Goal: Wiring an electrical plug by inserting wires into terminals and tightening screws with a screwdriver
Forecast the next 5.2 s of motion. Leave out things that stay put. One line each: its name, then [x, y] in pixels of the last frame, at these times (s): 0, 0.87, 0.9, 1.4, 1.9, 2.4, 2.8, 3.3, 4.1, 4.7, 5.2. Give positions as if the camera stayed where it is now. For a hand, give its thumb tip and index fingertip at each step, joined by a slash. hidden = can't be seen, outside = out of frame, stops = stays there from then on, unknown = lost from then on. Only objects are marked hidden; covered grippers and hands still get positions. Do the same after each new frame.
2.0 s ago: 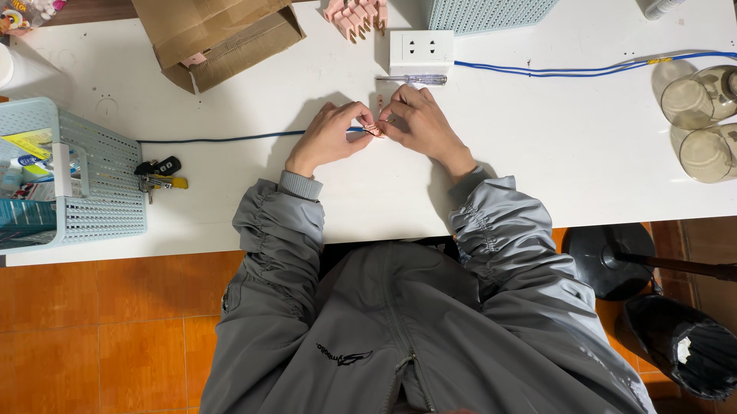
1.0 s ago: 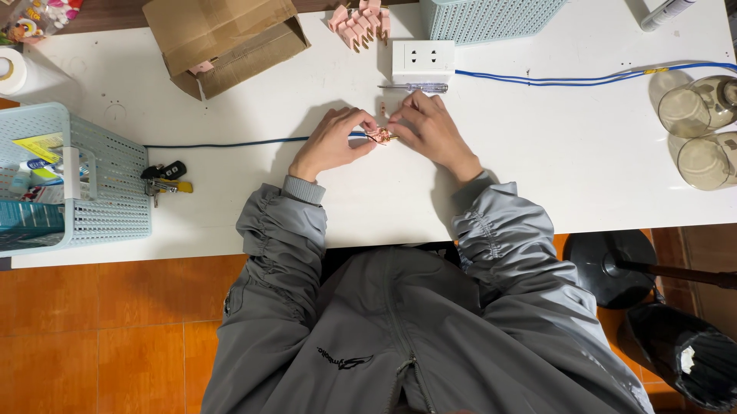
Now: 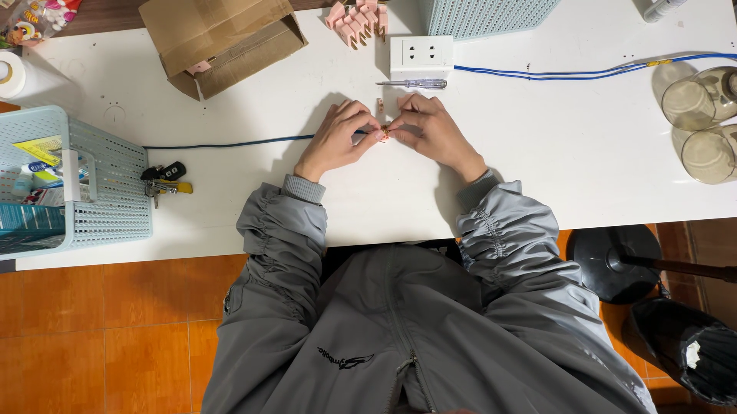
left hand: [379, 134]/[375, 133] [379, 121]/[379, 124] [379, 121]/[379, 123] [377, 118]/[378, 124] [378, 121]/[376, 128] [378, 138]/[375, 132] stops

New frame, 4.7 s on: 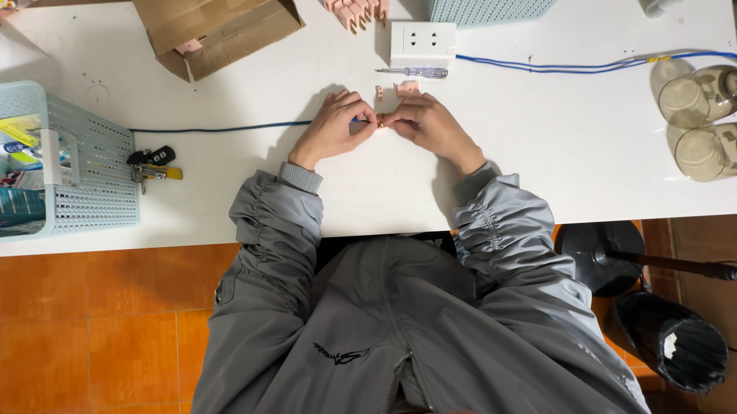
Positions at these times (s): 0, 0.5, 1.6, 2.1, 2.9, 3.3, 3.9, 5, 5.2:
left hand: [373, 128]/[369, 125] [373, 126]/[368, 125] [374, 128]/[378, 113] stops

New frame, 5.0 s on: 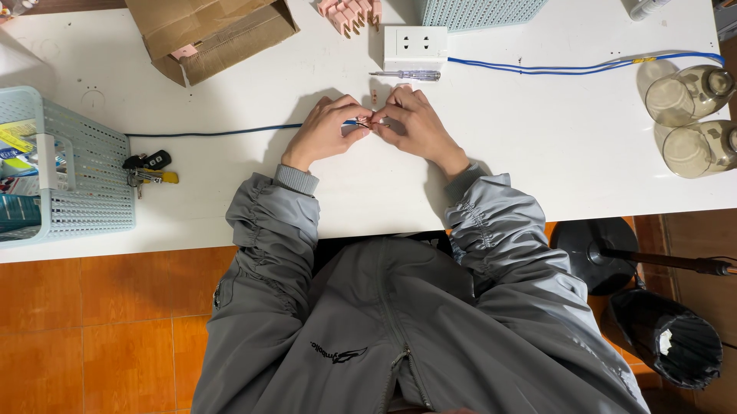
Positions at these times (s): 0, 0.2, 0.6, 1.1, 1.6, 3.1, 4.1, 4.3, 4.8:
clear-handled tester screwdriver: [410, 74] [410, 74] [410, 74] [410, 74] [410, 74] [429, 74] [390, 91] stops
small pink retaining clip: [373, 95] [373, 95] [373, 95] [373, 95] [373, 96] [375, 122] stops
left hand: [366, 132]/[370, 120] [366, 132]/[371, 119] [366, 133]/[374, 111] [366, 135]/[372, 104] [367, 135]/[373, 105] [377, 131]/[374, 121] [374, 135]/[367, 125] stops
right hand: [373, 129]/[377, 121] [374, 129]/[377, 122] [373, 128]/[380, 122] [373, 129]/[378, 123] [374, 130]/[378, 123] [422, 74]/[424, 69] [398, 87]/[385, 86] [396, 89]/[383, 89] [395, 91]/[383, 83]

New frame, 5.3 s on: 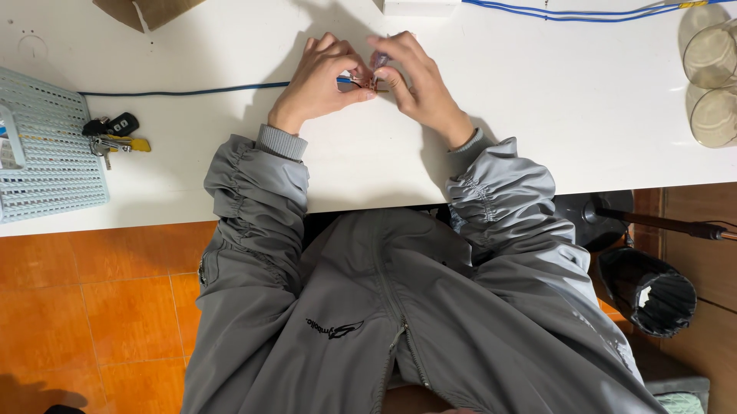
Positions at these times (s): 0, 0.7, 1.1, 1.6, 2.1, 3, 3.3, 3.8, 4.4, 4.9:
clear-handled tester screwdriver: [379, 63] [383, 64] [383, 61] [381, 63] [381, 58] [431, 46] [429, 50] [435, 54] [430, 55] [404, 76]
pink plug cover: hidden hidden hidden hidden hidden [405, 35] [391, 64] [392, 71] [394, 59] [364, 86]
left hand: [374, 97]/[362, 85] [373, 97]/[364, 83] [375, 96]/[362, 82] [375, 92]/[361, 82] [378, 94]/[362, 84] [342, 49]/[334, 49] [344, 53]/[337, 54] [350, 51]/[339, 51] [351, 51]/[343, 50] [345, 44]/[341, 48]
right hand: [381, 69]/[372, 39] [385, 66]/[371, 45] [380, 65]/[372, 42] [374, 66]/[370, 45] [383, 57]/[376, 46] [412, 52]/[410, 27] [396, 59]/[400, 46] [394, 90]/[399, 56] [389, 77]/[393, 52] [368, 99]/[361, 82]

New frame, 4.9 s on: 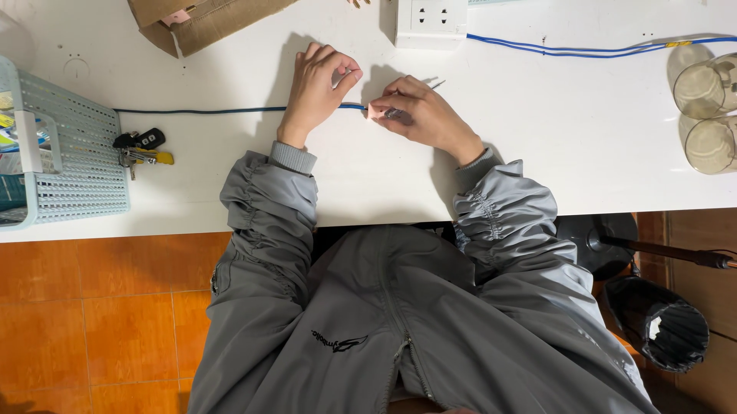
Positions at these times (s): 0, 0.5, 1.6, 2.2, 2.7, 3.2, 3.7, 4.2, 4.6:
pink plug body with brass prongs: [377, 112] [381, 107] [381, 99] [382, 98] [386, 83] [385, 83] [389, 81] [348, 33] [334, 25]
clear-handled tester screwdriver: [412, 101] [415, 96] [419, 92] [420, 88] [426, 83] [421, 87] [420, 89] [421, 74] [372, 72]
pink plug cover: [375, 109] [382, 105] [381, 95] [383, 96] [387, 81] [385, 81] [390, 78] [348, 32] [332, 23]
left hand: [359, 72]/[355, 76] [379, 102]/[374, 102] [385, 96]/[379, 79] [382, 91]/[381, 80] [384, 101]/[381, 70] [380, 88]/[383, 71] [383, 89]/[391, 68] [347, 47]/[343, 26] [330, 39]/[324, 22]
right hand: [379, 121]/[372, 106] [380, 116]/[380, 95] [380, 107]/[380, 83] [382, 110]/[385, 83] [387, 96]/[390, 69] [392, 92]/[389, 62] [386, 93]/[388, 66] [396, 71]/[394, 52] [344, 78]/[347, 64]

